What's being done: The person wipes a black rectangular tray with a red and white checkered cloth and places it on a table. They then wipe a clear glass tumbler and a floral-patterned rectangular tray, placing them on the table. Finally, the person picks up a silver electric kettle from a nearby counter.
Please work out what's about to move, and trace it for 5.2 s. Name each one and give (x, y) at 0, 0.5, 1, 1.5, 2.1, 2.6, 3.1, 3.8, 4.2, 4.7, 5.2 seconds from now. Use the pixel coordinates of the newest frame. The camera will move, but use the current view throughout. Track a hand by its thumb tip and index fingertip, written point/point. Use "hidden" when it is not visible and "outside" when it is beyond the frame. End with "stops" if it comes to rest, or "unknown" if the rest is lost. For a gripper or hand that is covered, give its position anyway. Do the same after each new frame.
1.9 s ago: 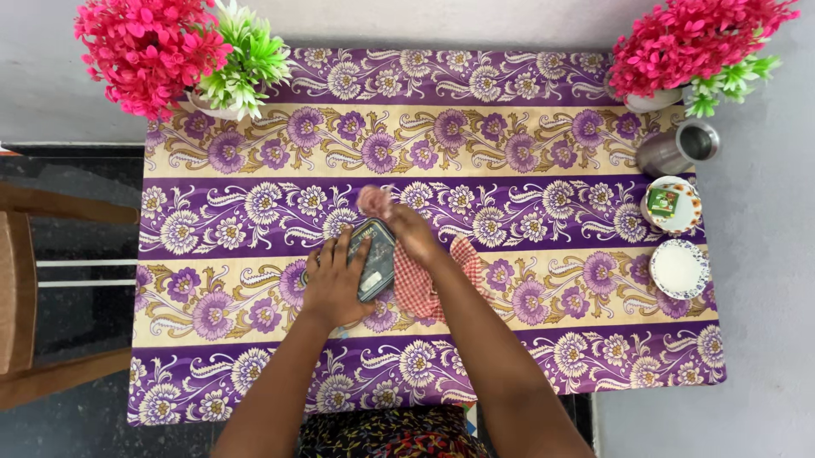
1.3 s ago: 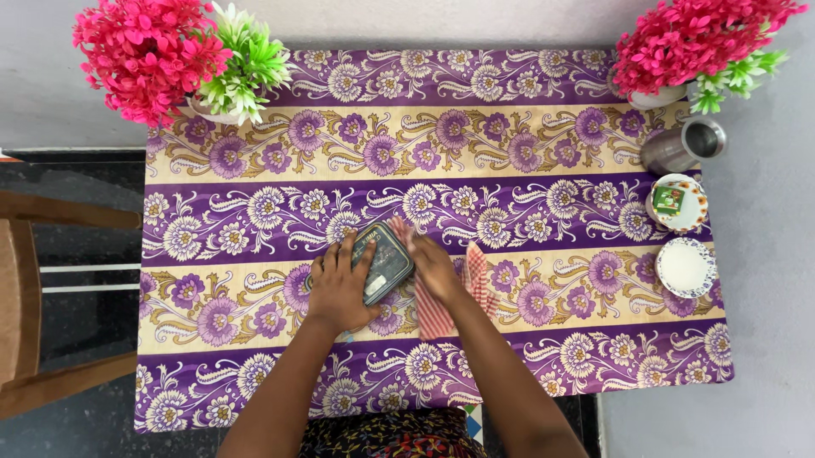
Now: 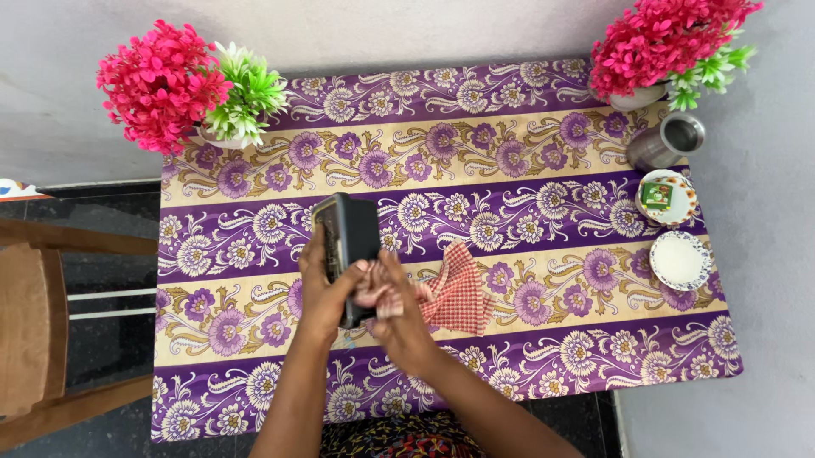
black rectangular plastic tray: (357, 252) (370, 250) (415, 276) (359, 256) (336, 250) (343, 257) stops
printed rectangular plastic lid: (331, 249) (339, 245) (388, 272) (345, 253) (334, 248) stops
red and white checkered cloth: (442, 291) (443, 294) (428, 209) (421, 304) (465, 269) stops
left hand: (361, 264)/(320, 228) (385, 266)/(317, 215) (427, 306)/(366, 241) (381, 280)/(328, 228) (375, 261)/(318, 231) (317, 279)/(307, 263) (343, 314)/(326, 287) stops
right hand: (372, 319)/(379, 269) (425, 250)/(358, 257) (469, 227)/(400, 209) (439, 284)/(421, 283) (423, 282)/(428, 242) (362, 305)/(352, 271) (335, 309)/(331, 279) (345, 299)/(329, 272) (338, 298)/(324, 272) (331, 304)/(307, 287) (328, 308)/(306, 290)

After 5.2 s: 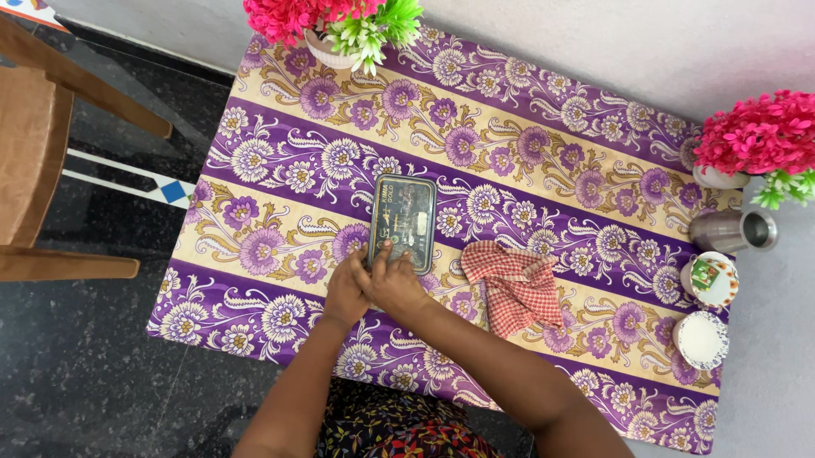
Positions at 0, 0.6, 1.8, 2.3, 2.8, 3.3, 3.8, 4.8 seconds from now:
black rectangular plastic tray: (402, 226) (401, 226) (402, 228) (402, 226) (402, 209) (444, 220) (441, 224) (476, 231)
printed rectangular plastic lid: (402, 224) (402, 223) (410, 194) (503, 179) (440, 221) hidden hidden hidden
left hand: (379, 279)/(364, 247) (377, 276)/(364, 248) (383, 269)/(366, 246) (379, 253)/(363, 241) (371, 233)/(357, 215) (404, 231)/(402, 214) (403, 232)/(391, 225) (437, 225)/(423, 217)
right hand: (371, 275)/(358, 249) (377, 276)/(356, 252) (436, 215)/(426, 187) (520, 218)/(540, 204) (448, 267)/(459, 252) (472, 275)/(470, 264) (485, 269)/(483, 260) (480, 243)/(494, 230)

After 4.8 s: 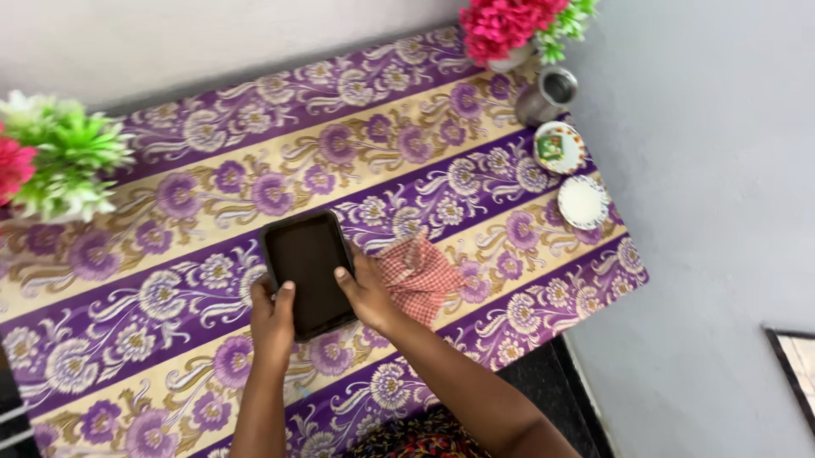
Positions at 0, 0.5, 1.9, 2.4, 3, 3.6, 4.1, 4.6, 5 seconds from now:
black rectangular plastic tray: (309, 274) (508, 243) (612, 249) (610, 252) (648, 259) (642, 268) stops
red and white checkered cloth: (415, 277) (415, 277) (415, 277) (415, 277) (405, 277) (545, 257) (702, 341) outside outside
left hand: (288, 282)/(280, 278) (460, 251)/(450, 233) (537, 250)/(536, 231) (542, 261)/(535, 240) (396, 280)/(371, 247) (515, 261)/(512, 270) (638, 288)/(621, 294) (743, 357)/(743, 351) outside
right hand: (337, 268)/(351, 241) (523, 254)/(501, 234) (605, 278)/(599, 275) (595, 285)/(594, 279) (592, 270)/(586, 264) (562, 297)/(541, 253) (743, 364)/(716, 342) outside outside

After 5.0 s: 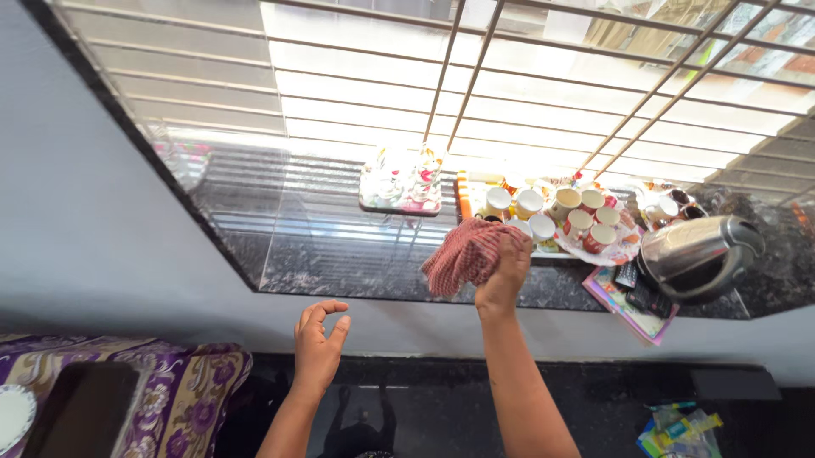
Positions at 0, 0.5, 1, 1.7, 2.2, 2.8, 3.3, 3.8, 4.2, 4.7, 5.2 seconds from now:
red and white checkered cloth: (469, 256) (452, 280) (460, 293) (464, 277) (436, 310) outside outside outside outside outside outside
clear glass tumbler with flower print: (390, 178) (390, 178) (414, 181) (385, 198) (193, 402) hidden hidden hidden hidden hidden hidden
left hand: (346, 319)/(346, 308) (390, 255)/(384, 233) (417, 229)/(410, 219) (364, 243)/(359, 244) (228, 360)/(232, 359) outside outside outside outside outside outside
right hand: (502, 237)/(507, 233) (423, 293)/(443, 269) (437, 312)/(452, 289) (433, 283)/(452, 265) (422, 296)/(416, 288) outside outside outside outside outside outside

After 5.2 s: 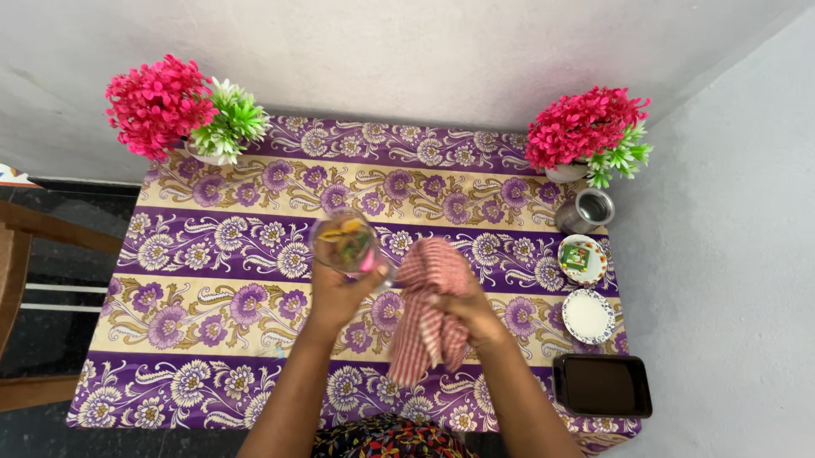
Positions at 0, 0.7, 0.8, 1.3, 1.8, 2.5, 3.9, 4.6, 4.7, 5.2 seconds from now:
red and white checkered cloth: (428, 303) (454, 284) (460, 284) (459, 308) (393, 318) (383, 278) (364, 320) (338, 324) (318, 372) (329, 330)
clear glass tumbler with flower print: (352, 248) (357, 276) (366, 283) (382, 287) (377, 287) (382, 276) (364, 276) (331, 272) (321, 271) (311, 261)
left hand: (388, 267)/(358, 222) (373, 295)/(355, 254) (379, 299)/(365, 258) (385, 302)/(383, 257) (387, 302)/(385, 259) (375, 292)/(387, 250) (351, 299)/(362, 236) (289, 239)/(297, 237) (286, 237)/(293, 232) (265, 243)/(274, 232)
right hand: (431, 302)/(436, 249) (435, 300)/(415, 277) (426, 295)/(407, 281) (457, 278)/(444, 267) (392, 302)/(384, 280) (401, 293)/(396, 276) (380, 301)/(373, 286) (346, 318)/(333, 278) (340, 318)/(331, 279) (345, 312)/(329, 282)

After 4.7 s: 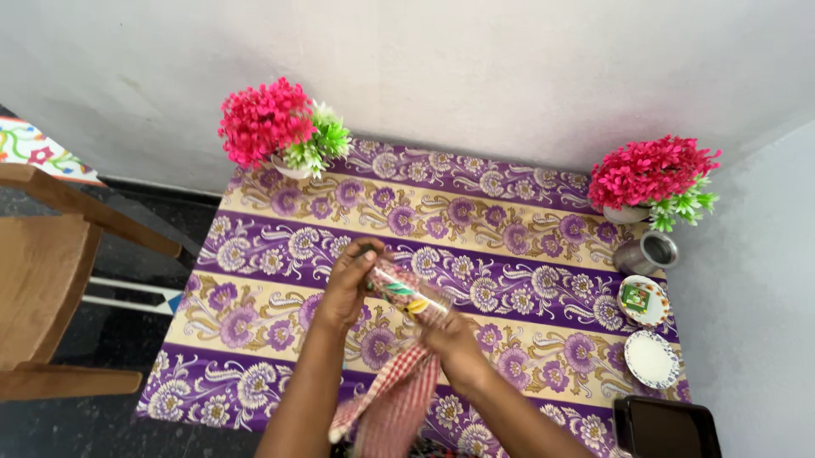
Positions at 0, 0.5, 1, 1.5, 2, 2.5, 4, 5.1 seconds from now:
red and white checkered cloth: (395, 388) (406, 347) (415, 322) (407, 324) (453, 285) (379, 262) (404, 343) (471, 331)
clear glass tumbler with flower print: (405, 289) (399, 279) (398, 278) (396, 274) (394, 284) (383, 271) (349, 256) (343, 256)
left hand: (378, 254)/(383, 250) (366, 257)/(370, 248) (359, 254)/(367, 244) (364, 257)/(363, 240) (370, 250)/(365, 241) (346, 236)/(361, 243) (326, 241)/(342, 223) (313, 228)/(328, 230)
right hand: (418, 337)/(411, 298) (423, 331)/(408, 301) (420, 322)/(408, 300) (424, 321)/(411, 300) (415, 325)/(406, 288) (409, 306)/(380, 292) (416, 328)/(405, 283) (468, 321)/(457, 286)

